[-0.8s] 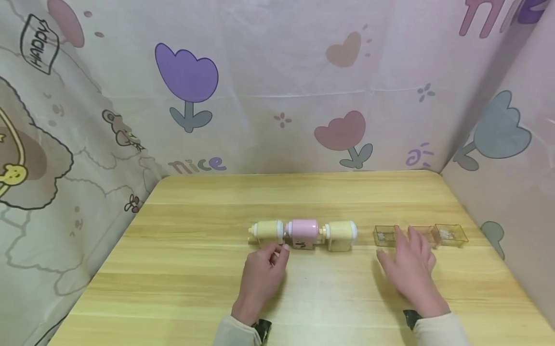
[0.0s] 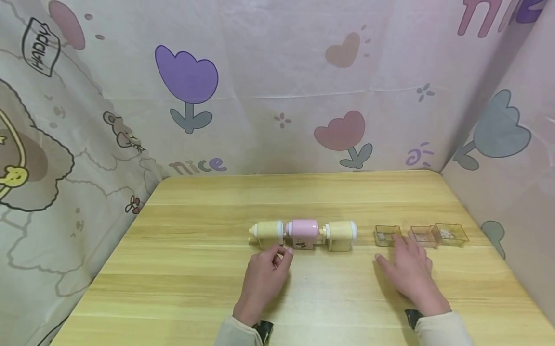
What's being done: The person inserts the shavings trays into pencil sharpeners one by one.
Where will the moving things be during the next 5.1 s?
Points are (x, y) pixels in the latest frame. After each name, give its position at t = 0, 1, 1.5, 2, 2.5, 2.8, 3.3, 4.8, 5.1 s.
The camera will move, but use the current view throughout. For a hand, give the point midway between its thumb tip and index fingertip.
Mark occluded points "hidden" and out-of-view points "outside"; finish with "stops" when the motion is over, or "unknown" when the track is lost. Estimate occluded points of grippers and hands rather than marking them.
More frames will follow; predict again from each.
yellow pencil sharpener: (269, 232) (269, 232) (269, 232) (269, 232) (269, 232) (269, 232) (269, 232) (269, 242) (271, 248)
clear yellow shavings tray: (388, 235) (388, 235) (380, 236) (378, 251) (368, 269) (353, 268) (342, 269) stops
left hand: (286, 258) (287, 257) (285, 257) (282, 255) (277, 248) (274, 245) (271, 240) (263, 244) (264, 251)
right hand: (382, 246) (388, 241) (385, 238) (384, 252) (375, 271) (358, 272) (347, 272) (344, 275) (344, 275)

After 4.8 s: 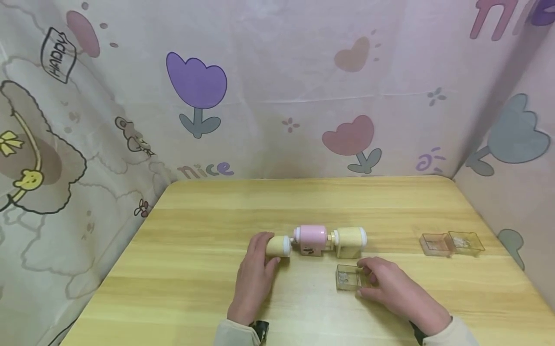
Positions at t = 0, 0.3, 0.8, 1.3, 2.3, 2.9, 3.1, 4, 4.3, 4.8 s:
yellow pencil sharpener: (277, 247) (278, 254) (296, 269) (301, 271) (305, 269) stops
clear yellow shavings tray: (349, 278) (349, 278) (350, 278) (350, 278) (349, 276) (347, 277) (346, 276) (333, 276) stops
left hand: (270, 249) (271, 256) (291, 271) (298, 271) stops
right hand: (354, 283) (353, 283) (354, 282) (353, 282) (353, 279) (351, 280) (349, 280) (337, 279) stops

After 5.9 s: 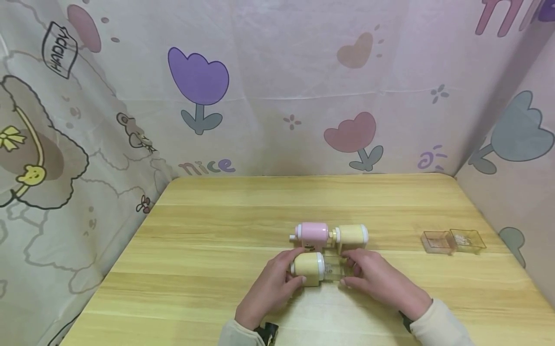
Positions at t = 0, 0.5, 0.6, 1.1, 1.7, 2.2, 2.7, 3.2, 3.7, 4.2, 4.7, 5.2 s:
clear yellow shavings tray: (333, 268) (333, 270) (331, 271) (330, 273) (329, 274) (328, 273) stops
right hand: (337, 271) (336, 273) (336, 273) (330, 275) (329, 276) (325, 277) (322, 276) (320, 277) (320, 278) (319, 278) stops

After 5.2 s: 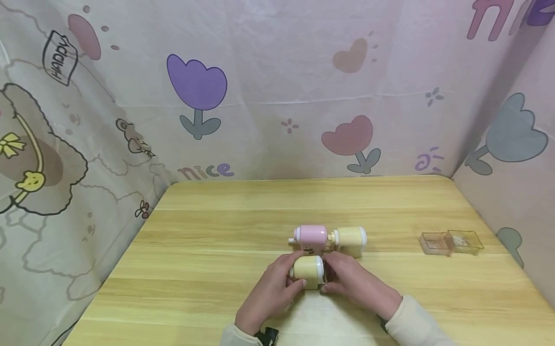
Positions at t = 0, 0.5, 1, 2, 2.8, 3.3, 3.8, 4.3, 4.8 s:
yellow pencil sharpener: (307, 271) (307, 271) (307, 271) (307, 271) (307, 271) (303, 271) (271, 249) stops
left hand: (302, 269) (302, 269) (302, 269) (301, 269) (301, 269) (296, 271) (261, 250) (260, 242) (305, 271)
right hand: (314, 281) (313, 281) (312, 280) (312, 279) (310, 279) (307, 282) (313, 283) (318, 285) (386, 245)

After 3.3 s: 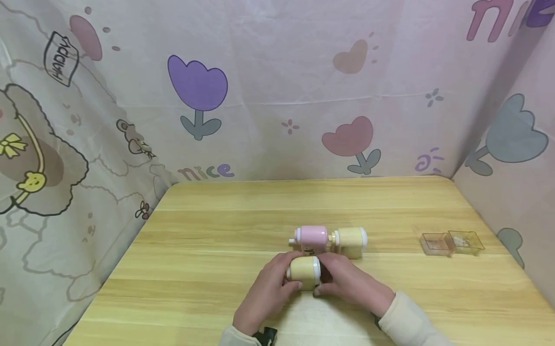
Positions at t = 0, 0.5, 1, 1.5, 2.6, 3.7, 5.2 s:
yellow pencil sharpener: (304, 272) (272, 249) stops
clear pink shavings tray: (435, 244) (435, 244) (435, 244) (435, 244) (435, 244) (429, 246) (389, 264)
left hand: (297, 272) (262, 250) (260, 243) (305, 272) (303, 284) stops
right hand: (307, 283) (314, 283) (319, 286) (386, 245) (439, 246) (433, 248) (394, 268)

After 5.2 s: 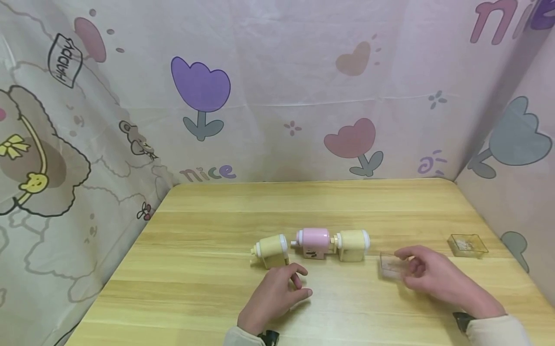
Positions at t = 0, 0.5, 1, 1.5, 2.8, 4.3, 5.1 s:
clear pink shavings tray: (393, 267) (382, 278) (364, 285) (358, 285) (356, 285) stops
pink pencil sharpener: (314, 242) (314, 242) (314, 242) (314, 242) (318, 240) (321, 269) (322, 270)
left hand: (305, 287) (305, 287) (308, 287) (308, 279) (313, 240) (309, 271) (308, 271)
right hand: (397, 271) (386, 282) (368, 289) (360, 289) stops

